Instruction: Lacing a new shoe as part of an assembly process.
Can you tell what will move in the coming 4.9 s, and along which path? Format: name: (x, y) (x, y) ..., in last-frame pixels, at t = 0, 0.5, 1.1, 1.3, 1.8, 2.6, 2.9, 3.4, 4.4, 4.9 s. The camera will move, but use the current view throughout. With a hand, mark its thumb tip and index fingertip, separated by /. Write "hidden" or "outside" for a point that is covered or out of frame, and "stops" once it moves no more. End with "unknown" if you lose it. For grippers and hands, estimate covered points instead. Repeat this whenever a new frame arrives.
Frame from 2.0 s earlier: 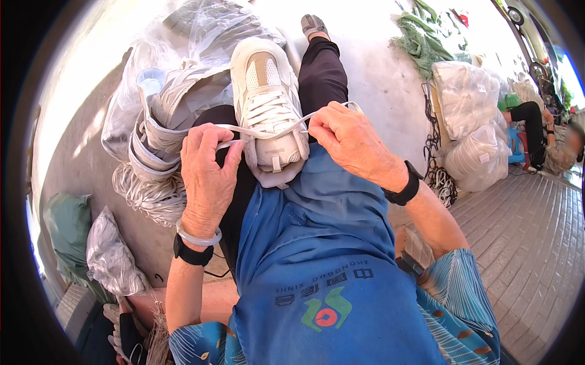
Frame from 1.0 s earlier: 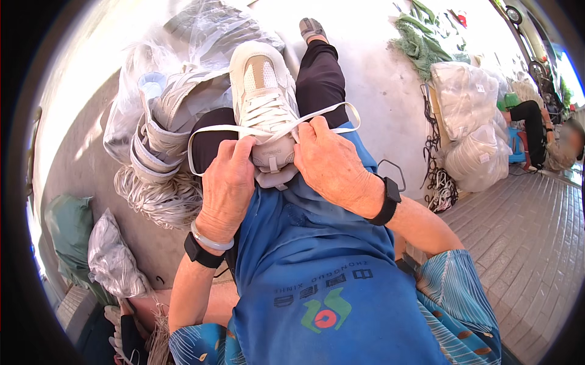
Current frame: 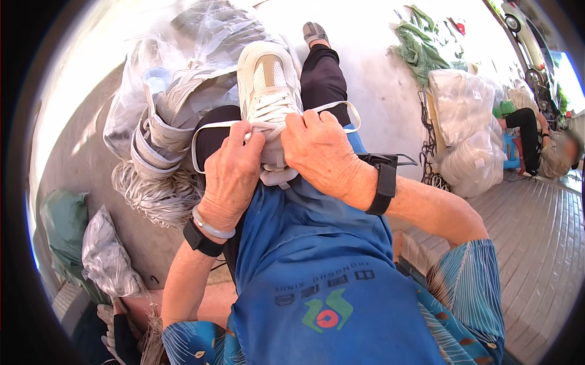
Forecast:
flat white shoelace: (272, 120) (275, 123) (273, 125) (275, 126) (267, 128) (272, 126) (270, 129) (277, 135) stops
left hand: (255, 147)/(259, 139) (258, 166)/(252, 161) (289, 202)/(294, 194) (277, 161)/(283, 170) (285, 185)/(284, 200) (299, 209)/(281, 235) (282, 230)/(265, 248) (307, 243)/(278, 254) (317, 253)/(291, 260) (308, 253)/(281, 263)
right hand: (301, 147)/(303, 140) (293, 213)/(294, 208) (320, 222)/(319, 224) (261, 272)/(261, 261) (290, 142)/(281, 122) (293, 101)/(290, 98) (287, 99)/(285, 91) (291, 174)/(289, 190) (282, 186)/(271, 201) (309, 159)/(307, 155)

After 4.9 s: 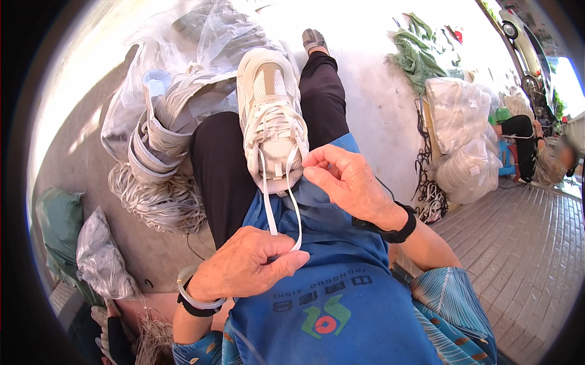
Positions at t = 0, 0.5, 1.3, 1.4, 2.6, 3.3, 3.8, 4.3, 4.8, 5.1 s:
left hand: (306, 261)/(279, 271) (233, 157)/(229, 155) (241, 130)/(234, 126) (247, 131)/(238, 126) (231, 158)/(223, 165) (232, 163)/(216, 176) (292, 224)/(283, 246) (271, 179)/(267, 175) (238, 156)/(241, 152) (233, 153)/(231, 149)
right hand: (307, 168)/(306, 164) (307, 137)/(307, 133) (312, 141)/(316, 146) (312, 140)/(316, 146) (319, 140)/(325, 135) (327, 141)/(327, 138) (305, 180)/(308, 175) (284, 184)/(289, 197) (291, 178)/(286, 191) (291, 186)/(286, 197)

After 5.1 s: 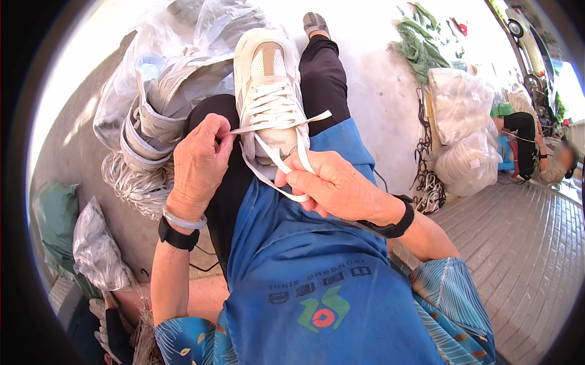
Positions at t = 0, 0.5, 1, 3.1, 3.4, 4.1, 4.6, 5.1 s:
flat white shoelace: (275, 130) (274, 128) (274, 130) (274, 129) (273, 129) (273, 121) stops
left hand: (228, 137)/(226, 132) (259, 156)/(257, 163) (232, 158)/(238, 171) (219, 165)/(223, 177) (284, 153)/(285, 161) (288, 144)/(289, 139) (289, 145)/(290, 137) (290, 143)/(290, 134)
right hand: (290, 172)/(285, 184) (277, 212)/(270, 203) (304, 172)/(294, 165) (323, 187)/(323, 177) (331, 149)/(326, 144) (322, 134)/(324, 133) stops

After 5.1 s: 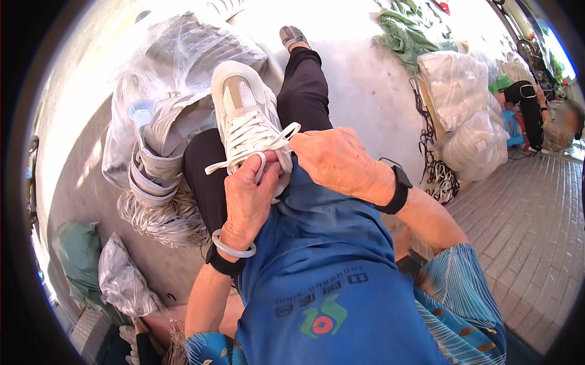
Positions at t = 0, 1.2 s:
left hand: (277, 166)/(275, 157) (234, 175)/(232, 181)
right hand: (302, 153)/(307, 154) (278, 197)/(270, 184)

